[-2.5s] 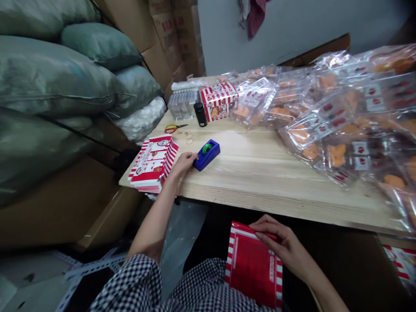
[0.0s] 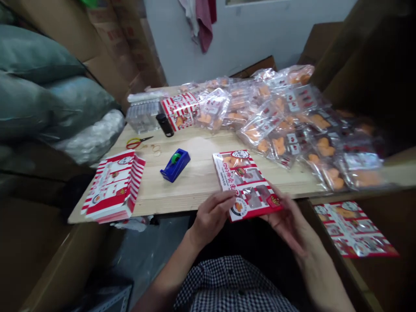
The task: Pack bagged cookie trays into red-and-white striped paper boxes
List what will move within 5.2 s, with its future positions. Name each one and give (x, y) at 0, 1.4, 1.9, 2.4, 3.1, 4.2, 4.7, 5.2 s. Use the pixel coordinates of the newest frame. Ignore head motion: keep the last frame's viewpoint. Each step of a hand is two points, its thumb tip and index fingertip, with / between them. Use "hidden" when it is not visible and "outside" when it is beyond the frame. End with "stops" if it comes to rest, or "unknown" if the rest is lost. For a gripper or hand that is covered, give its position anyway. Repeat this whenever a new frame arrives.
red-and-white striped paper box: (114, 182) (114, 182) (117, 181) (109, 186) (222, 215) (229, 202) (233, 189) (232, 218)
left hand: (227, 211)/(239, 203) (152, 174)/(127, 159) (132, 189)/(125, 195) (106, 197)/(110, 198) (202, 207)/(196, 191) (219, 193)/(220, 190) (242, 212)/(225, 189) (226, 213)/(223, 206)

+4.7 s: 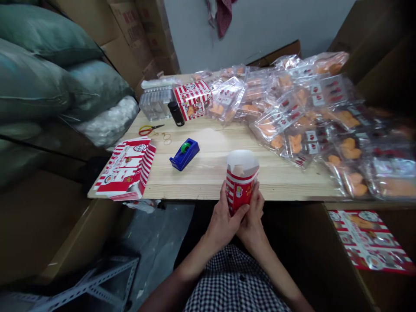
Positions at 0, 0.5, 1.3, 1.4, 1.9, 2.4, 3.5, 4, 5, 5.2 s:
red-and-white striped paper box: (241, 182) (237, 210) (238, 224) (237, 225) (234, 229) (234, 227) (236, 229) (235, 235) (238, 237) (238, 238)
left hand: (248, 206)/(232, 182) (232, 204)/(229, 197) (220, 202)/(215, 188) (220, 202)/(219, 192) (215, 202)/(218, 199) (215, 198)/(217, 197) (222, 194)/(224, 186) (222, 209)/(227, 206) (230, 204)/(237, 202) (226, 212)/(235, 204)
right hand: (229, 211)/(260, 185) (246, 217)/(249, 187) (240, 223)/(239, 214) (239, 226)/(239, 215) (254, 210)/(254, 196) (251, 205)/(248, 194) (251, 197)/(244, 187) (252, 208)/(247, 208) (243, 206)/(240, 206) (247, 211)/(239, 206)

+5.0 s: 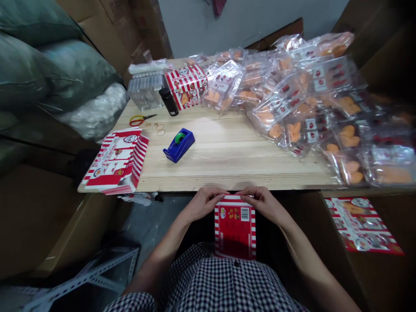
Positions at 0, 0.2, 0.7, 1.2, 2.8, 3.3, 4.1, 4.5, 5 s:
red-and-white striped paper box: (235, 227) (235, 229) (236, 233) (237, 231) hidden (226, 166) (245, 172) (235, 176) (229, 162)
left hand: (226, 196)/(233, 193) (222, 204)/(231, 195) (223, 209)/(233, 199) (226, 211)/(236, 201) (165, 157)/(165, 159) (226, 163)/(202, 142) (227, 170)/(221, 159) (221, 165)/(221, 170) (214, 154)/(212, 148)
right hand: (240, 196)/(236, 197) (244, 202)/(236, 197) (250, 208)/(238, 198) (247, 213)/(239, 205) unknown

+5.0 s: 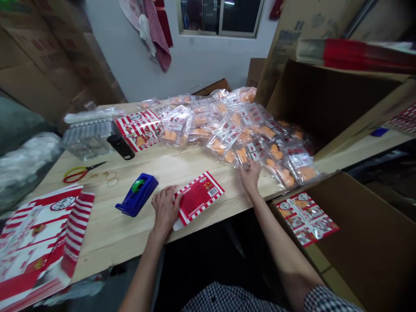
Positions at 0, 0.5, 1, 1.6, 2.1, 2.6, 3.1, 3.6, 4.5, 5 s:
red-and-white striped paper box: (197, 197) (196, 198) (191, 205) (170, 223) (178, 228) (179, 231) (176, 227) (162, 228) (185, 208) (182, 209)
clear bagged cookie tray: (250, 154) (256, 156) (229, 174) (42, 272) outside (91, 306) (105, 268) (113, 243) (173, 208) (169, 213)
left hand: (180, 194)/(177, 187) (178, 204)/(179, 196) (184, 200)/(176, 185) (57, 283)/(47, 280) (92, 308)/(96, 301) (103, 298)/(109, 283) (110, 261)/(107, 250) (126, 249)/(135, 231) (162, 207)/(167, 201) (168, 213)/(167, 199)
right hand: (237, 166)/(243, 157) (258, 152)/(254, 150) (257, 174)/(253, 176) (185, 244)/(167, 201) (190, 243)/(165, 213) (192, 245)/(165, 216) (186, 243)/(165, 210) (174, 247)/(171, 201) (202, 188)/(198, 176) (197, 197)/(198, 187)

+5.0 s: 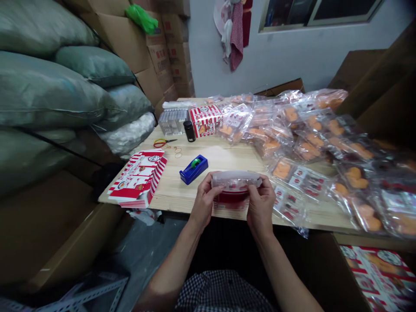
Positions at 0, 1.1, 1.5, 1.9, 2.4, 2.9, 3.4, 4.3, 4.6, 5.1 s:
red-and-white striped paper box: (234, 189) (231, 243) (231, 266) (232, 264) (230, 266) (231, 261) (231, 262) (233, 265) (233, 270) (235, 263)
clear bagged cookie tray: (234, 183) (232, 217) hidden hidden hidden hidden hidden hidden hidden hidden
left hand: (224, 186)/(225, 176) (219, 211)/(223, 201) (222, 233)/(227, 223) (216, 236)/(226, 233) (218, 236)/(226, 234) (227, 230)/(233, 227) (227, 228)/(231, 227) (227, 238)/(236, 228) (225, 245)/(235, 235) (203, 196)/(201, 184)
right hand: (248, 185)/(251, 177) (252, 214)/(249, 211) (246, 235)/(244, 229) (250, 237)/(242, 234) (247, 241)/(238, 235) (239, 231)/(232, 228) (237, 231)/(234, 230) (250, 242)/(240, 228) (252, 250)/(241, 238) (245, 236)/(237, 232)

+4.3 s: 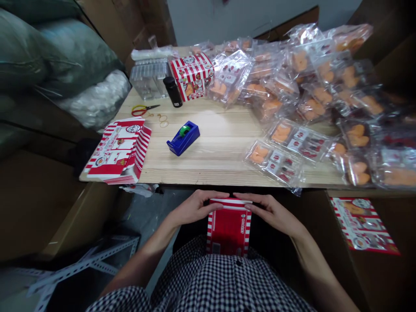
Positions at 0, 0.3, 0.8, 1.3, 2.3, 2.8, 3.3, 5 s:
red-and-white striped paper box: (229, 227) (229, 231) (230, 225) (230, 227) (243, 165) (235, 157) (257, 165) hidden
left hand: (223, 205)/(231, 195) (221, 211)/(231, 201) (194, 166)/(192, 153) (178, 140)/(175, 143) (199, 166)/(203, 161) (239, 157)/(220, 141) (239, 169)/(241, 159) unknown
right hand: (246, 206)/(236, 194) (248, 213)/(236, 203) (241, 201)/(233, 198) (240, 203)/(232, 199) (266, 171)/(262, 162) (249, 171)/(243, 151) (275, 175)/(276, 155) unknown

